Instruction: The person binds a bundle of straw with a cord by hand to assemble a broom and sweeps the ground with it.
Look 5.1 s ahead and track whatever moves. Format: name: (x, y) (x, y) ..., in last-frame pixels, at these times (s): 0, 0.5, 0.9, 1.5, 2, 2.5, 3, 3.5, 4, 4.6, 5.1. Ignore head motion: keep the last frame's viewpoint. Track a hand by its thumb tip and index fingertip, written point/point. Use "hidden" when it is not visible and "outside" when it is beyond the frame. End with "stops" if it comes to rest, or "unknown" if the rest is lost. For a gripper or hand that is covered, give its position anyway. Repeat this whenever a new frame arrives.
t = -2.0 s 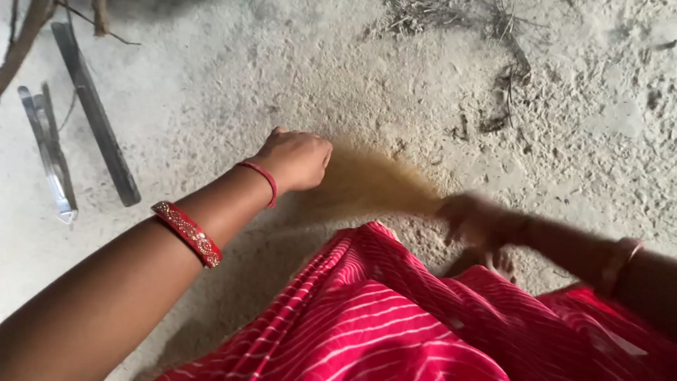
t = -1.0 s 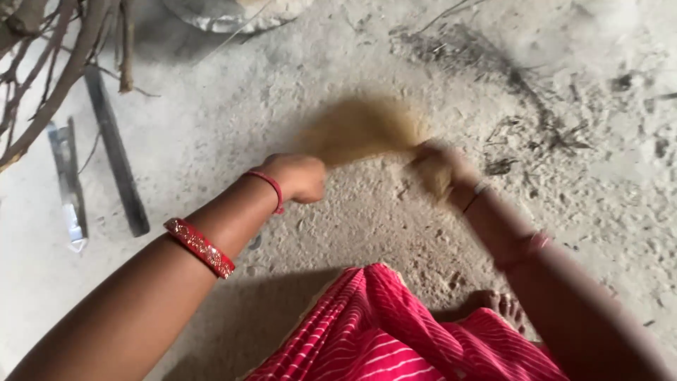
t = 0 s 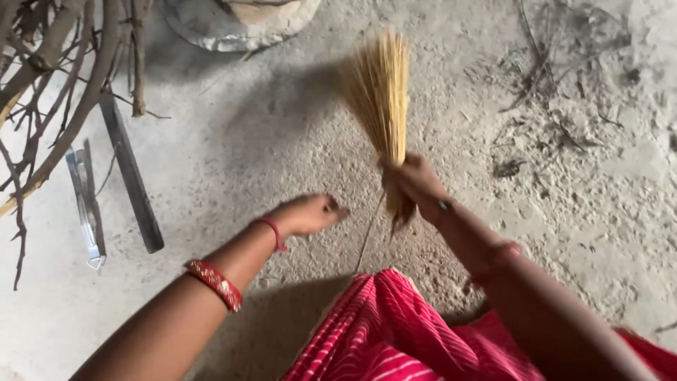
straw broom bundle: (387, 122) (338, 126) (317, 110) (361, 171) (407, 139) (295, 186) (266, 178) (228, 173) (221, 163) (236, 154) (239, 152)
brown fibre cord: hidden (368, 195) (375, 196) hidden hidden (415, 190) (394, 195) (366, 169) (367, 161) (374, 165) (375, 166)
left hand: (346, 213)/(332, 212) (358, 155)/(369, 157) (364, 150)/(371, 145) (344, 251)/(331, 242) (358, 202)/(357, 188) (352, 182)/(365, 176) (344, 183)/(345, 181) (315, 164)/(320, 160) (314, 155)/(315, 152) (330, 156)/(331, 154) (336, 160)/(337, 158)
right hand: (380, 160)/(383, 170) (380, 173)/(346, 190) (358, 219)/(365, 174) (412, 212)/(418, 221) (462, 150)/(447, 172) (440, 163)/(434, 160) (413, 172)/(416, 176) (390, 186)/(387, 188) (410, 175)/(406, 180) (384, 173)/(385, 170) (387, 175)/(389, 173)

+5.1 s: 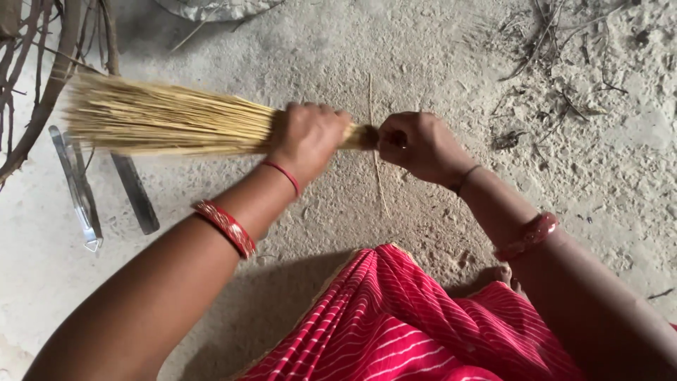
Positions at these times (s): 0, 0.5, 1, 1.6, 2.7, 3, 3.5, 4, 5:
straw broom bundle: (227, 125) (222, 129) (232, 138) (228, 141) (239, 146) (244, 146) (234, 147) (216, 136) (274, 116)
brown fibre cord: (370, 137) (367, 134) (370, 133) (381, 139) (377, 134) (385, 135) (375, 135) (368, 137) (395, 141)
left hand: (330, 131)/(331, 129) (327, 128)/(324, 128) (323, 125)/(327, 123) (327, 136)/(330, 136) (326, 134)/(330, 130) (332, 133)/(336, 129) (325, 135)/(325, 134) (317, 126)/(319, 124) (351, 122)/(364, 116)
right hand: (383, 146)/(385, 144) (379, 139)/(381, 135) (383, 134)/(381, 132) (397, 134)/(395, 144) (410, 134)/(404, 143) (418, 121)/(407, 124) (415, 125)/(403, 115) (405, 154)/(404, 154) (407, 138)/(400, 142)

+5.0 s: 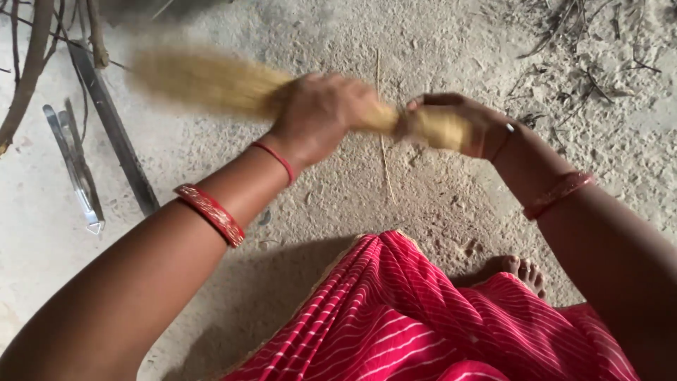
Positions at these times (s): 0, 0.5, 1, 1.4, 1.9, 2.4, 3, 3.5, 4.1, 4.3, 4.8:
straw broom bundle: (275, 95) (246, 107) (265, 151) (272, 132) (266, 133) (351, 110) (243, 123) (244, 125) (298, 49) (407, 44) (341, 55)
brown fibre cord: (405, 123) (422, 98) (477, 124) (517, 144) (464, 102) (481, 103) (479, 121) (481, 142) stops
left hand: (357, 102)/(372, 95) (305, 92)/(316, 81) (339, 143)/(342, 132) (329, 135)/(332, 124) (333, 128)/(338, 111) (354, 136)/(348, 116) (316, 120)/(319, 121) (317, 122)/(323, 120) (387, 126)/(394, 101) (407, 149)/(387, 120) (357, 137)/(349, 105)
right hand: (418, 119)/(410, 124) (474, 111)/(475, 104) (551, 121)/(549, 120) (583, 144)/(583, 141) (411, 143)/(416, 102) (407, 129)/(407, 99) (506, 135)/(513, 126) (427, 149)/(420, 132) (387, 152)/(388, 135) (410, 134)/(417, 132) (336, 147)/(335, 123)

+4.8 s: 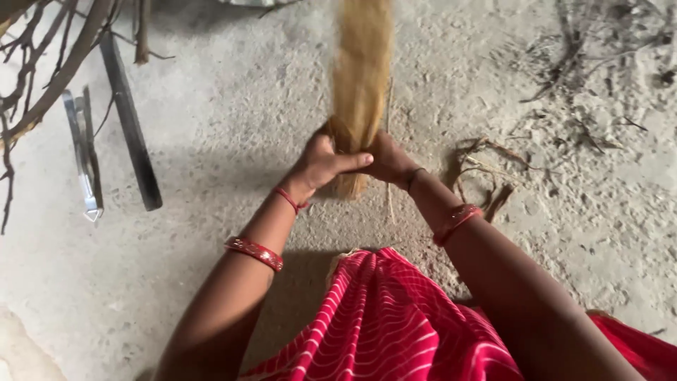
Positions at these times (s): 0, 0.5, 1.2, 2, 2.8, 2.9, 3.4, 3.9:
straw broom bundle: (360, 79) (374, 89) (352, 114) (418, 80) (267, 96) (246, 85) (213, 75) (339, 110)
left hand: (368, 157)/(363, 126) (386, 158)/(379, 108) (379, 176)/(368, 101) (390, 182)/(359, 101) (367, 155)/(370, 145) (362, 143)/(364, 135) (311, 128)/(308, 124) (366, 173)/(367, 156)
right hand: (344, 163)/(346, 141) (357, 155)/(356, 134) (346, 162)/(351, 125) (363, 139)/(365, 141) (367, 198)/(364, 106) (368, 199)/(382, 125) (513, 87)/(527, 78) (327, 187)/(348, 136)

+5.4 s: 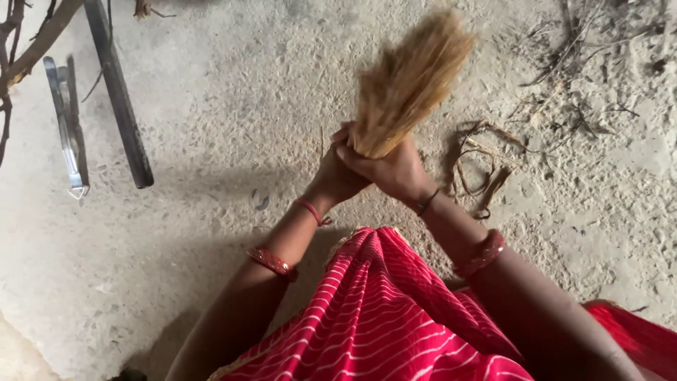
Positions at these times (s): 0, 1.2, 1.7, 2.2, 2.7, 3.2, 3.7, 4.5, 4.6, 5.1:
straw broom bundle: (400, 101) (378, 71) (441, 89) (389, 139) (500, 73) (376, 64) (385, 65) (383, 62) (362, 63) (369, 59)
brown fibre cord: (481, 164) (481, 164) (481, 164) (481, 164) (481, 164) (471, 177) (474, 156) (414, 148) (399, 128) (310, 140)
left hand: (385, 165)/(381, 134) (387, 161)/(381, 134) (389, 163)/(386, 136) (381, 174)/(375, 143) (388, 155)/(386, 120) (386, 140)/(376, 152) (403, 136)/(396, 147) (390, 143)/(386, 147) (372, 141)/(372, 143) (396, 130)/(392, 141)
right hand: (339, 158)/(348, 127) (341, 147)/(366, 107) (347, 161)/(352, 136) (350, 167)/(353, 149) (381, 135)/(393, 126) (465, 138)/(464, 145) (478, 154)/(476, 160) (401, 137)/(404, 125) (409, 129)/(412, 118) (405, 135)/(401, 117)

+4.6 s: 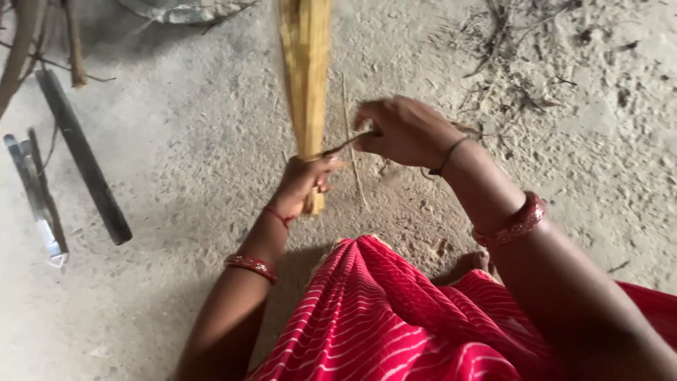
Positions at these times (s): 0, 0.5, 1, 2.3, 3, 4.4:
straw broom bundle: (307, 90) (308, 87) (354, 93) (401, 110) (372, 124) (388, 137)
brown fibre cord: (341, 147) (261, 174) (255, 167) (301, 174) (312, 189) (323, 141)
left hand: (332, 160)/(333, 161) (347, 146)/(347, 157) (382, 151)/(379, 172) (408, 189)/(424, 199) (311, 156)/(301, 157) (363, 168)/(368, 206)
right hand: (356, 144)/(359, 133) (355, 150)/(349, 134) (341, 153)/(323, 157) (353, 134)/(355, 141) (310, 183)/(316, 209) outside/(455, 29)

